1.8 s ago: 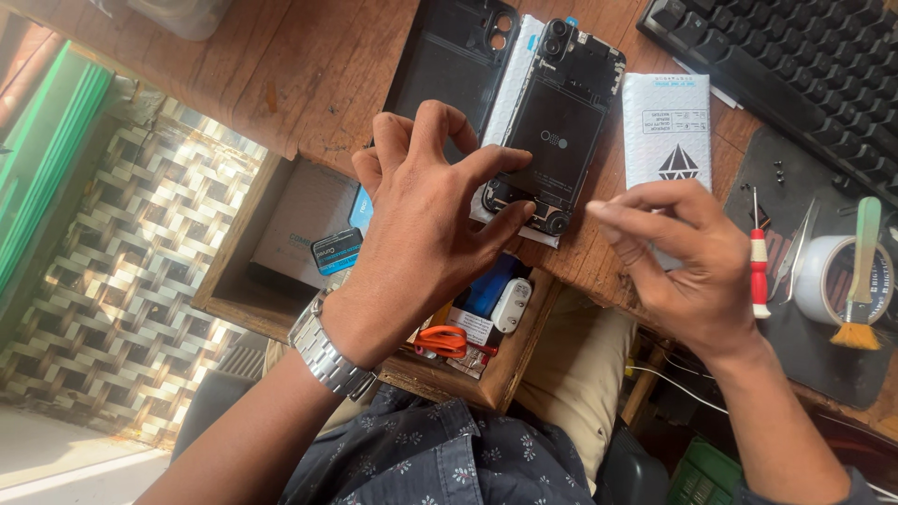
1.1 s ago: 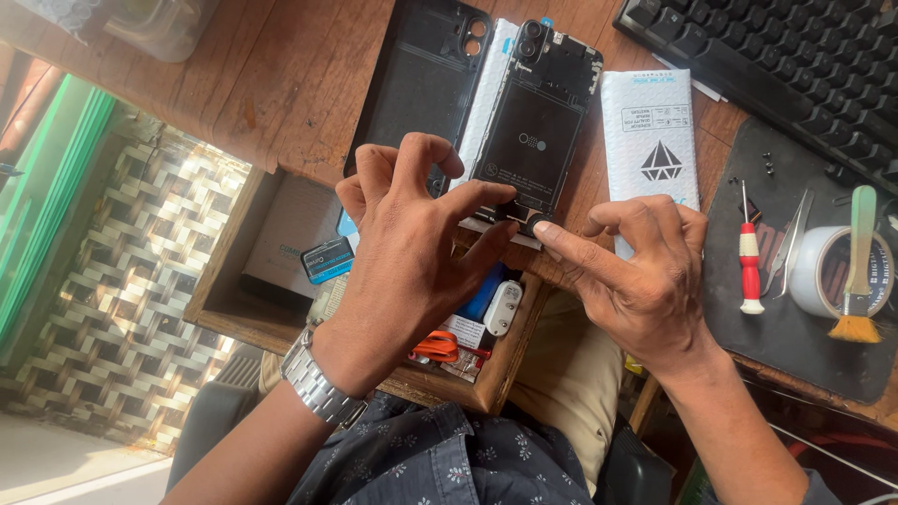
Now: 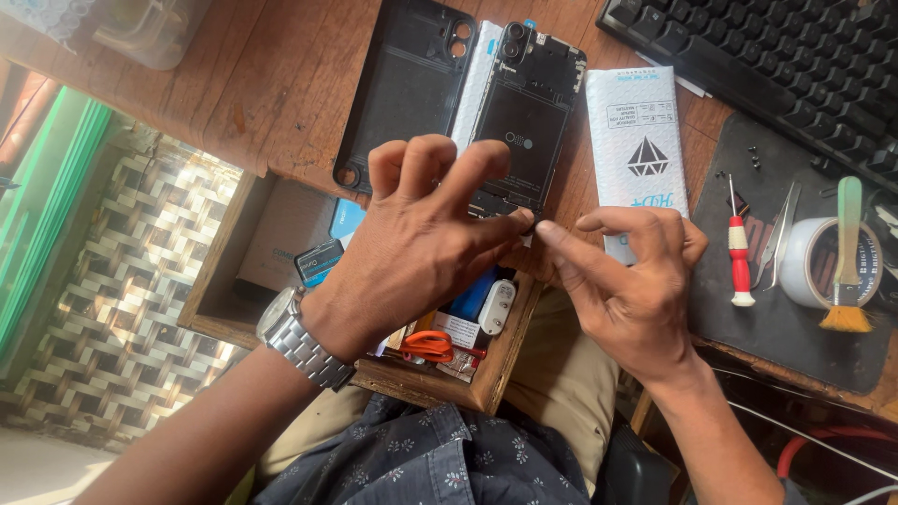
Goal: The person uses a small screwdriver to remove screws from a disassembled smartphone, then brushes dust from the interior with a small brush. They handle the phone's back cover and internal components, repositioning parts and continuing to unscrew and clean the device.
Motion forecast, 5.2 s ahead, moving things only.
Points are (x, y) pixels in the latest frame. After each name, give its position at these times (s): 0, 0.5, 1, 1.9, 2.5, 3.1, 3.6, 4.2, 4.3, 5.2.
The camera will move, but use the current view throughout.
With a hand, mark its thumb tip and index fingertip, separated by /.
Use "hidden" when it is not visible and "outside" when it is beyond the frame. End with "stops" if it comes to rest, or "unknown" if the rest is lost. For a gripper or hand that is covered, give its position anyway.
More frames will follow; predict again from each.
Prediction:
left hand: (514, 257)/(530, 219) (498, 261)/(528, 222) (481, 263)/(522, 232) (484, 266)/(518, 240) (489, 266)/(523, 236) (492, 264)/(518, 230) (495, 268)/(519, 229) (496, 253)/(497, 230) (488, 239)/(485, 216) (449, 183)/(420, 153)
right hand: (554, 259)/(545, 234) (550, 258)/(539, 235) (550, 253)/(543, 226) (562, 248)/(531, 227) (558, 247)/(532, 224) (548, 254)/(529, 228) (550, 253)/(533, 230) (549, 251)/(526, 221) (551, 253)/(527, 223) (572, 244)/(561, 218)

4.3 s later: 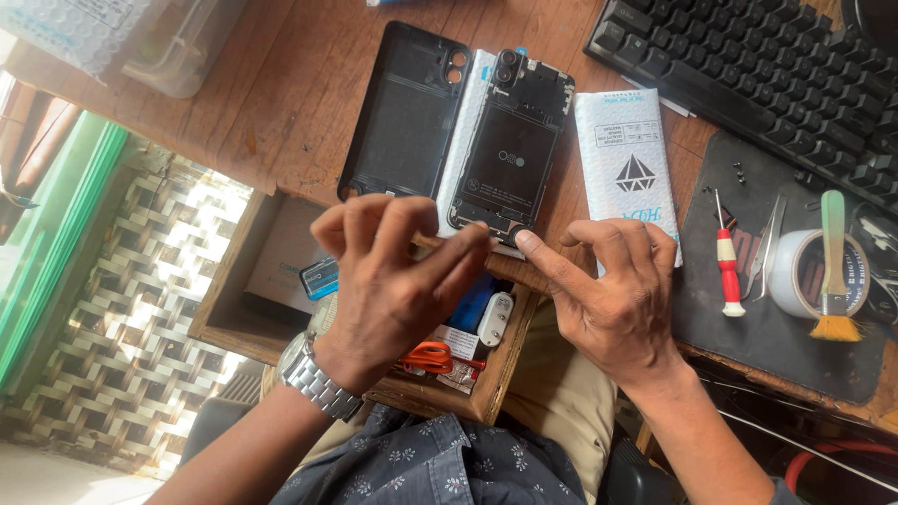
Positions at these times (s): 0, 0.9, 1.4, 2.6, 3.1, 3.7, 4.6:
red and white precision screwdriver: (727, 264) (727, 264) (730, 233) (765, 230) (754, 223) (761, 217) (600, 102)
opened black smartphone: (514, 150) (514, 148) (510, 152) (513, 178) (513, 173) (506, 169) (500, 166)
left hand: (484, 255)/(480, 234) (445, 204)/(418, 176) (488, 233)/(460, 170) (480, 211)/(486, 164) (485, 212)/(491, 180) (486, 216)/(491, 164) (478, 207)/(485, 160)
right hand: (546, 268)/(521, 239) (566, 259)/(553, 234) (722, 236)/(745, 215) (709, 211)/(717, 192) (711, 204)/(721, 197) (715, 189)/(725, 198) (554, 94)/(560, 102)

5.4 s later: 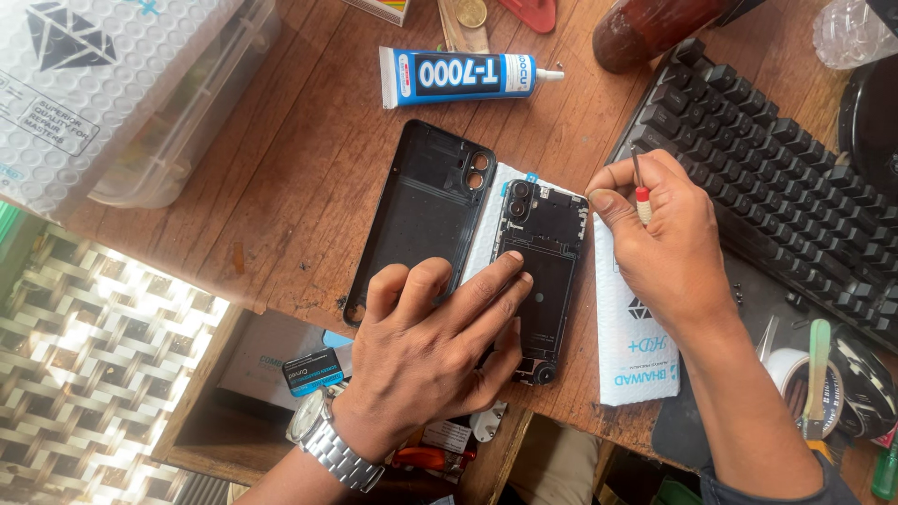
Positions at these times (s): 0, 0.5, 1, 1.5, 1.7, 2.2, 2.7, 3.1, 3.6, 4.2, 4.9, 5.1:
red and white precision screwdriver: (644, 206) (626, 210) (625, 213) (641, 209) (648, 199) (668, 220) (674, 225) (655, 220) (649, 219) (645, 215) (638, 208) (636, 209)
right hand: (590, 196)/(596, 199) (576, 200)/(581, 202) (573, 200)/(579, 201) (570, 200)/(580, 190) (572, 200)/(581, 189) (661, 225)/(671, 184) (654, 234)/(657, 204) (676, 220)/(684, 213) (668, 216)/(671, 216) (663, 213)/(664, 209) (656, 205)/(655, 202) (654, 206)/(655, 203)

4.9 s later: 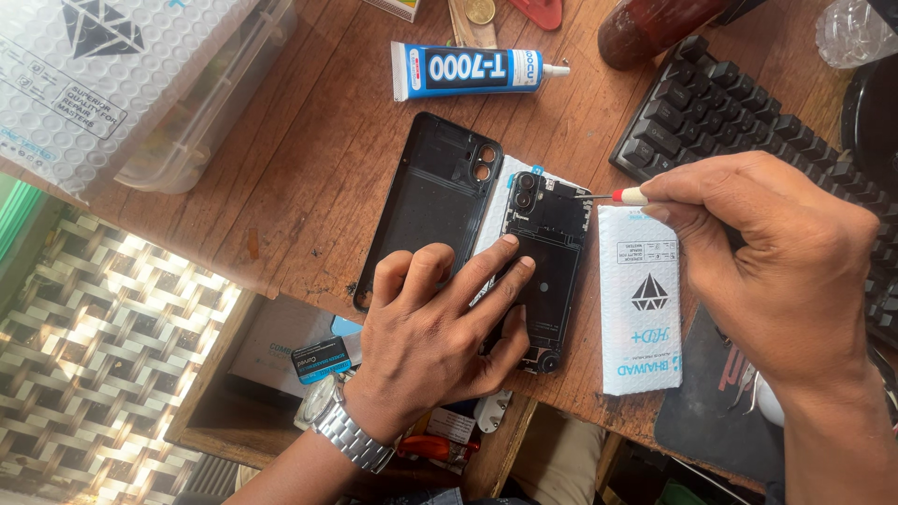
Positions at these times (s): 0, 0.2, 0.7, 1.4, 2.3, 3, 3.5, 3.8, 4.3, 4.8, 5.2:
red and white precision screwdriver: (637, 196) (635, 198) (631, 193) (645, 187) (648, 183) (647, 185) (642, 187) (645, 183) (694, 167) (797, 305) (761, 316)
right hand: (654, 193)/(653, 190) (652, 194)/(653, 191) (646, 201)/(647, 185) (637, 202)/(668, 183) (630, 189)/(672, 177) (635, 192)/(671, 192) (628, 205)/(666, 176) (627, 196)/(664, 181) (664, 162)/(689, 157) (757, 292)/(779, 271) (729, 310)/(725, 287)

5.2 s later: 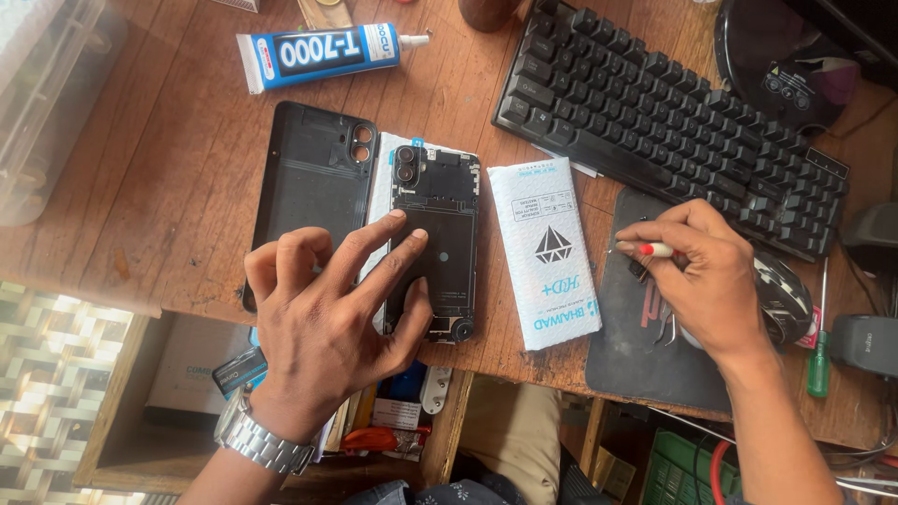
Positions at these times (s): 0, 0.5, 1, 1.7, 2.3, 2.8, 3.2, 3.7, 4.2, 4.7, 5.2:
red and white precision screwdriver: (659, 250) (687, 234) (540, 306) (522, 315) (469, 298) (528, 317) (530, 318) (518, 331) (551, 298) (570, 350) (557, 346)
left hand: (419, 290)/(414, 238) (400, 289)/(412, 240) (438, 378)/(418, 263) (421, 374)/(405, 283) (424, 361)/(353, 293) (423, 367)/(355, 297) (424, 367)/(358, 297) (425, 365)/(358, 293) (427, 376)/(410, 294) (453, 383)/(475, 311) (448, 382)/(475, 293)
right hand: (633, 250)/(624, 229) (654, 226)/(661, 227) (504, 314)/(503, 309) (486, 317)/(482, 309) (425, 308)/(423, 303) (493, 315)/(482, 308) (504, 315)/(484, 308) (512, 326)/(476, 309) (551, 315)/(550, 280) (582, 355)/(594, 349) (570, 353)/(579, 346)

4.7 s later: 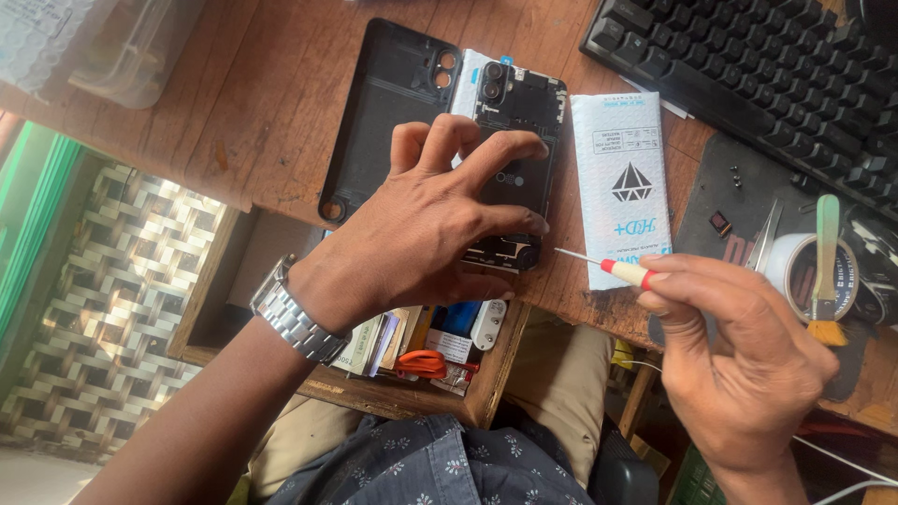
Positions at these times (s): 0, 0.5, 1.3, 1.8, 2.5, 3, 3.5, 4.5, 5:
red and white precision screwdriver: (634, 275) (620, 270) (603, 271) (593, 261) (608, 258) (611, 255) (613, 252) (605, 250) (611, 253)
right hand: (647, 282)/(662, 274) (634, 279)/(646, 271) (615, 279)/(625, 275) (605, 271)/(615, 259) (593, 273)/(630, 248) (597, 268)/(631, 252) (592, 263)/(632, 247) (586, 271)/(618, 229) (590, 272)/(638, 253)

